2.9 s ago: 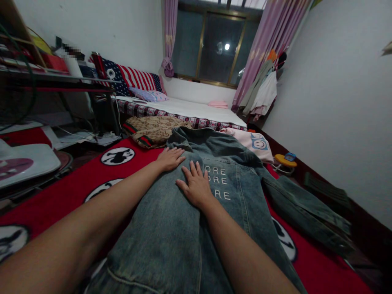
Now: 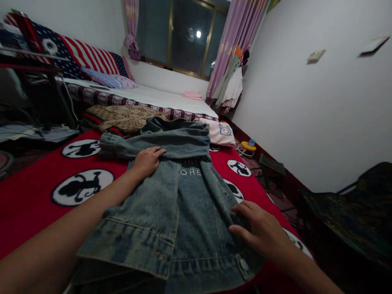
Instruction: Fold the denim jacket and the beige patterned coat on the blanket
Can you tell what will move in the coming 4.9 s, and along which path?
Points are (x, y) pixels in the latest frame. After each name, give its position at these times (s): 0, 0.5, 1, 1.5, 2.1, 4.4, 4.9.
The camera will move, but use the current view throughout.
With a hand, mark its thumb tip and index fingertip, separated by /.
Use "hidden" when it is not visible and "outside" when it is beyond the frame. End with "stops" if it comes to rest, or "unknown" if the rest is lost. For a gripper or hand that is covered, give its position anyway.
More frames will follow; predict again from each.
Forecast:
blue denim jacket: (178, 192) (178, 192) (163, 182) (164, 192) (161, 170) (160, 180) (166, 177)
left hand: (159, 157)/(165, 150) (154, 135)/(161, 132) (115, 125)/(118, 127) (192, 171)/(201, 154) (188, 190)/(185, 165) (121, 109)/(124, 114) (164, 171)/(177, 160)
right hand: (231, 226)/(232, 215) (234, 196)/(247, 207) (155, 243)/(144, 215) (150, 267)/(142, 218) (185, 135)/(183, 127) (179, 141)/(172, 143) unknown

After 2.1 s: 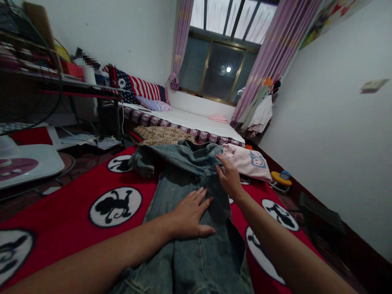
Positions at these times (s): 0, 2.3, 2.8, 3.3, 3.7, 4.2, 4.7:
blue denim jacket: (187, 200) (186, 215) (196, 217) (194, 221) (195, 226) (204, 202) (202, 199)
left hand: (216, 235)/(212, 198) (167, 139)/(167, 142) (195, 209)/(209, 197) (196, 203)/(202, 207) (186, 218)/(199, 220) (214, 278)/(231, 241) outside
right hand: (217, 165)/(214, 155) (209, 170)/(200, 170) unknown

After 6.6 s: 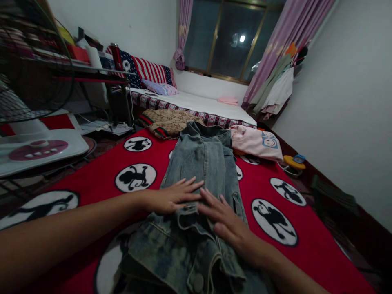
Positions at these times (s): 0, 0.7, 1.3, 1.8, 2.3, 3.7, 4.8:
blue denim jacket: (199, 188) (201, 186) (203, 163) (204, 150) (205, 148) (203, 164) (227, 105)
left hand: (194, 212)/(206, 196) (164, 202)/(187, 196) unknown
right hand: (214, 215)/(202, 195) (237, 216)/(223, 196) unknown

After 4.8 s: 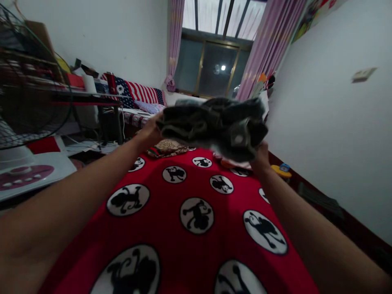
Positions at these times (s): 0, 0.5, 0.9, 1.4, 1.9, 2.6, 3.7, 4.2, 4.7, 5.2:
blue denim jacket: (213, 127) (201, 174) (200, 175) (200, 175) (194, 176) (195, 173) (200, 181) (198, 181) (195, 178) (194, 176)
right hand: (240, 143)/(241, 134) (238, 186)/(234, 181) (220, 190)/(215, 179) (211, 174)/(205, 174) (209, 175)/(205, 173) (214, 184)/(218, 182) (216, 161)/(221, 159) (209, 161)/(213, 159) (201, 183)/(201, 178) (205, 182)/(203, 182)

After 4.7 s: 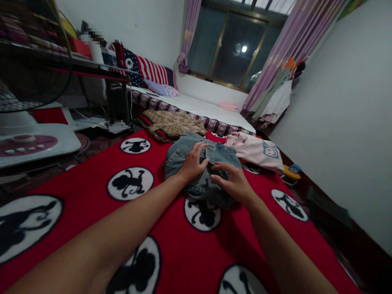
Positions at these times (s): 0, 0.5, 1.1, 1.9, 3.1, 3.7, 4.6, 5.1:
left hand: (207, 159)/(210, 146) (214, 147)/(217, 145) (207, 150)/(211, 145) (214, 165)/(215, 155) (213, 159)/(208, 159) (191, 152)/(184, 142) (191, 153)/(178, 141) (189, 155)/(179, 143)
right hand: (211, 176)/(210, 171) (216, 176)/(214, 176) (233, 162)/(233, 161) (227, 170)/(228, 168) (238, 160)/(240, 150) (196, 192)/(206, 173) (195, 191)/(205, 173) (214, 143)/(217, 137)

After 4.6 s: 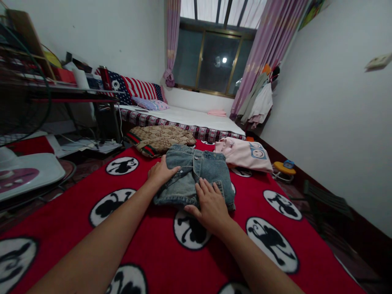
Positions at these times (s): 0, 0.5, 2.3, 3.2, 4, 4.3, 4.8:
blue denim jacket: (196, 176) (197, 184) (239, 150) (245, 150) stops
beige patterned coat: (161, 139) (161, 139) (161, 139) (161, 139) (166, 139) (164, 140) (169, 152)
left hand: (179, 166)/(165, 156) (178, 168)/(167, 158) (164, 158)/(164, 159) (167, 166)/(170, 165) (168, 139)/(163, 132) (163, 146)/(155, 142) (186, 177)/(181, 169)
right hand: (184, 206)/(194, 185) (202, 153)/(204, 146) (253, 135)/(258, 132) unknown

